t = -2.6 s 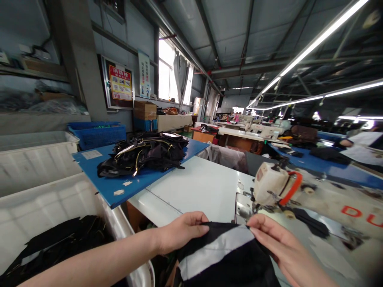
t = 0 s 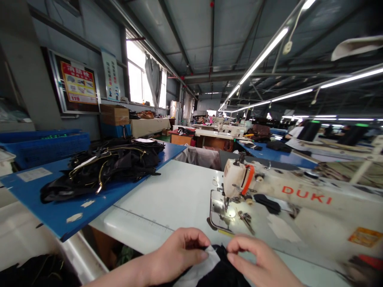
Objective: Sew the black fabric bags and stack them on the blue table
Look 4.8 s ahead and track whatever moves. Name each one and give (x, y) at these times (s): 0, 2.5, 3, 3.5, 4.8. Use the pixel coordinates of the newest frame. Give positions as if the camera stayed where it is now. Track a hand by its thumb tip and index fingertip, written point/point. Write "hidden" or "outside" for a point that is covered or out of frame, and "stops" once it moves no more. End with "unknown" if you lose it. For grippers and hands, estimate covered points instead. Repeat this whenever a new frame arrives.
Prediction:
black fabric bag with gold zipper: hidden (127, 148) (121, 129) (157, 193) (185, 245)
left hand: (213, 258)/(211, 253) (125, 145)/(122, 142) (117, 129)/(114, 127) (152, 167)/(152, 177) (191, 217)/(191, 205)

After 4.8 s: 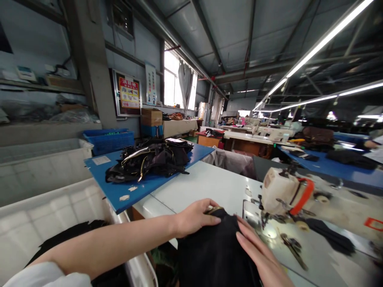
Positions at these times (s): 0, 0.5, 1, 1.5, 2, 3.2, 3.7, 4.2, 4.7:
black fabric bag with gold zipper: (215, 251) (226, 249) (228, 253) (225, 247) (210, 186) (224, 204) stops
small translucent white sheet: hidden hidden hidden hidden hidden hidden hidden (353, 271) (366, 268)
left hand: (223, 224)/(223, 210) (224, 231)/(234, 216) (233, 244)/(242, 236) (225, 232)/(232, 224) (238, 207)/(232, 209) (251, 230)/(257, 231) (247, 228)/(256, 231) (247, 229)/(255, 232) (242, 225)/(256, 231)
right hand: (241, 231)/(234, 219) (248, 231)/(242, 227) (249, 242)/(242, 239) (241, 258)/(234, 234) unknown

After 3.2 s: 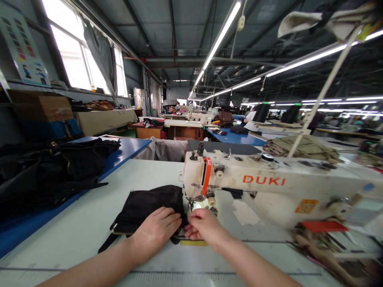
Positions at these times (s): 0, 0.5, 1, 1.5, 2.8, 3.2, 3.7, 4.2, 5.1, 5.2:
black fabric bag with gold zipper: (148, 209) (146, 209) (148, 210) (147, 209) (152, 206) (152, 209) (153, 209) (153, 209) (157, 204) (157, 202)
small translucent white sheet: hidden hidden (243, 211) (247, 205) (185, 230) (190, 228) (191, 228) hidden hidden hidden
left hand: (177, 225)/(183, 221) (174, 223)/(183, 221) (175, 225)/(182, 223) (169, 223)/(183, 221) (179, 224)/(186, 218) (184, 229)/(190, 225) (186, 231)/(191, 226) (179, 233)/(191, 227) (188, 218)/(190, 217) (188, 217)/(191, 215)
right hand: (184, 216)/(186, 221) (246, 217)/(242, 214) (248, 218)/(247, 222) (255, 204)/(253, 206) (194, 232)/(190, 237) (199, 230)/(195, 239) (200, 230)/(196, 239) (198, 230)/(191, 235) (200, 220)/(195, 223) (200, 219)/(196, 223)

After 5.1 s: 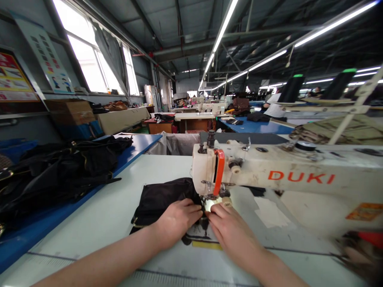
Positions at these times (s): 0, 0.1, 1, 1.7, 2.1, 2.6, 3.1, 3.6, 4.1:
black fabric bag with gold zipper: (166, 201) (166, 199) (167, 197) (167, 197) (167, 195) (168, 196) (166, 194) (168, 194) (148, 214)
left hand: (199, 218)/(202, 216) (200, 216)/(203, 214) (193, 217)/(204, 213) (192, 220)/(205, 212) (191, 217)/(205, 212) (191, 218)/(205, 211) (193, 210)/(204, 205) (194, 209)/(204, 205) (176, 236)/(194, 228)
right hand: (212, 220)/(207, 223) (213, 219)/(208, 223) (215, 222)/(208, 225) (214, 222)/(207, 224) (214, 223)/(207, 224) (214, 222)/(207, 224) (215, 220)/(207, 219) (216, 220)/(209, 222) (210, 229)/(197, 221)

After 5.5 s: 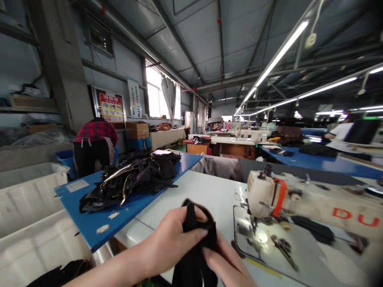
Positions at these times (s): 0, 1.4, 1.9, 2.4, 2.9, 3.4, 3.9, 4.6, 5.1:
black fabric bag with gold zipper: (195, 247) (219, 255) (219, 251) (220, 246) (220, 247) (220, 247) (221, 247) (222, 250) (225, 249)
small translucent white sheet: hidden hidden hidden (341, 263) (345, 262) (337, 254) (276, 261) (260, 249) (258, 251)
left hand: (205, 230)/(206, 225) (237, 235)/(241, 228) (238, 232)/(240, 226) (238, 228)/(239, 223) (239, 227)/(240, 223) (239, 228)/(239, 223) (238, 226)/(239, 221) (238, 228)/(241, 224) (242, 233)/(242, 229)

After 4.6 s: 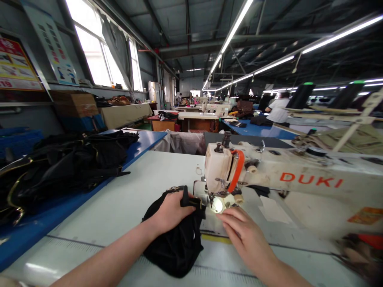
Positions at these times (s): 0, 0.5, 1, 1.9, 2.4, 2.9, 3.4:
black fabric bag with gold zipper: (174, 237) (178, 235) (178, 236) (178, 242) (179, 245) (188, 233) (188, 231)
left hand: (193, 207)/(197, 201) (198, 210)/(198, 205) (201, 212)/(199, 208) (198, 212)/(208, 192) (198, 224)/(212, 224) (203, 212)/(215, 210) (203, 210)/(215, 208)
right hand: (224, 223)/(213, 220) (219, 231)/(208, 234) (220, 230)/(213, 235) (218, 231)/(210, 230) (219, 230)/(210, 230) (221, 217)/(214, 217) (222, 217)/(215, 215)

